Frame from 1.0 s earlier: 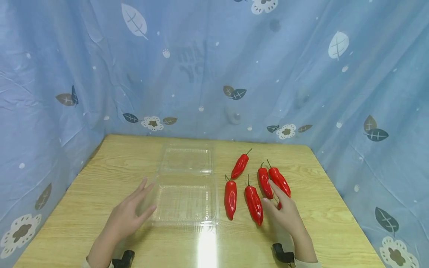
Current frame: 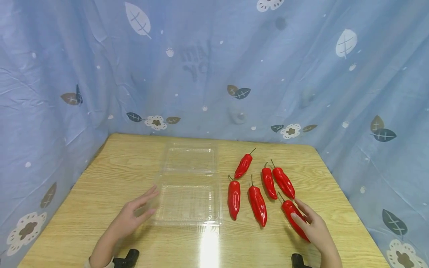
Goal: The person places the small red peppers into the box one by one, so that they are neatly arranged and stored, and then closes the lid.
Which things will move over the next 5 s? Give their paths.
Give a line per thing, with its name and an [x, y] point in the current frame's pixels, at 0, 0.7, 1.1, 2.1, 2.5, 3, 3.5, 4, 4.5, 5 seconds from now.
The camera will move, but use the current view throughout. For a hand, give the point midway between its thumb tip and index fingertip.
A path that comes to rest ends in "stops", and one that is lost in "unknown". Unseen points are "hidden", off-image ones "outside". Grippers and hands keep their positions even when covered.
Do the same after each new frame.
small red pepper: [295, 219] [295, 219] [295, 217] [293, 214] [291, 213] [285, 209] [276, 208] [259, 203] [242, 201] [221, 196]
right hand: [295, 206] [294, 212] [295, 211] [294, 209] [293, 207] [287, 204] [278, 202] [259, 199] [243, 197] [221, 194]

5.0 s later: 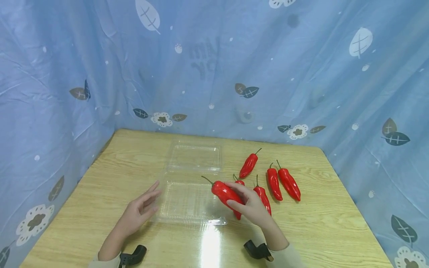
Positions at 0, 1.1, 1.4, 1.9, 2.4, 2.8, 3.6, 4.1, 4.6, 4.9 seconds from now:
small red pepper: [229, 197] [202, 196] [201, 199] [198, 202] [196, 206] [194, 209] [195, 212] stops
right hand: [226, 193] [200, 193] [197, 196] [194, 200] [190, 205] [189, 208] [190, 212] [189, 210] [190, 201] [192, 196]

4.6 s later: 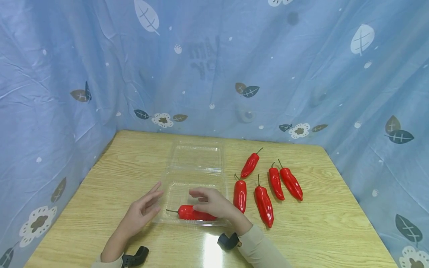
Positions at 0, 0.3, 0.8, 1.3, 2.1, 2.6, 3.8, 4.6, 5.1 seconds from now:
right hand: [191, 201] [193, 196] [196, 192] [217, 186] [262, 175] [284, 175] [305, 176] [296, 177] [293, 179]

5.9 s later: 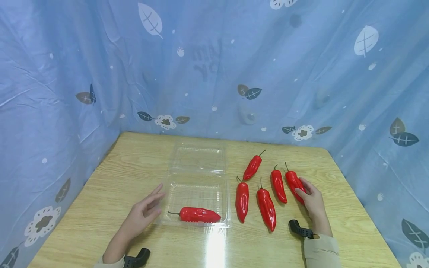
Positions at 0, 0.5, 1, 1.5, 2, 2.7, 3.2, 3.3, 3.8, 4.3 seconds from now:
small red pepper: [296, 187] [300, 184] [298, 180] [291, 177] [270, 180] [247, 187] [229, 193] [225, 193] [213, 191] [206, 192]
right hand: [300, 182] [305, 180] [303, 176] [294, 174] [273, 176] [247, 184] [229, 190] [226, 191] [213, 189] [206, 189]

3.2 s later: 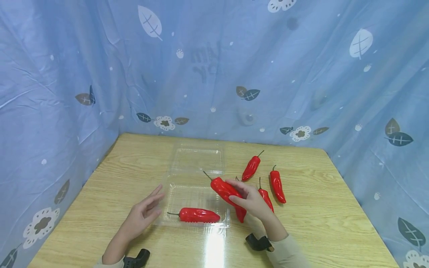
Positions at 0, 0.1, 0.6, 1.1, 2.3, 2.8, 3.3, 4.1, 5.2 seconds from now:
small red pepper: [228, 193] [225, 193] [212, 191] [206, 192] [202, 201] stops
right hand: [229, 190] [225, 191] [213, 190] [206, 189] [199, 200] [199, 202] [198, 202] [196, 195] [217, 177]

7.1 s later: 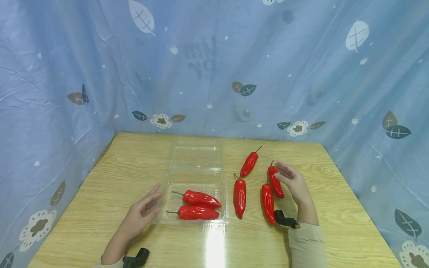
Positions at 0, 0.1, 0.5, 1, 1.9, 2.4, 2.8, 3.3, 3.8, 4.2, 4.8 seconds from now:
small red pepper: [276, 182] [276, 182] [276, 182] [276, 181] [279, 179] [280, 175] [281, 171] [281, 166] [270, 166] [261, 167] [240, 172]
right hand: [278, 168] [279, 169] [281, 173] [279, 177] [282, 177] [283, 173] [285, 170] [286, 167] [275, 167] [266, 168] [243, 175]

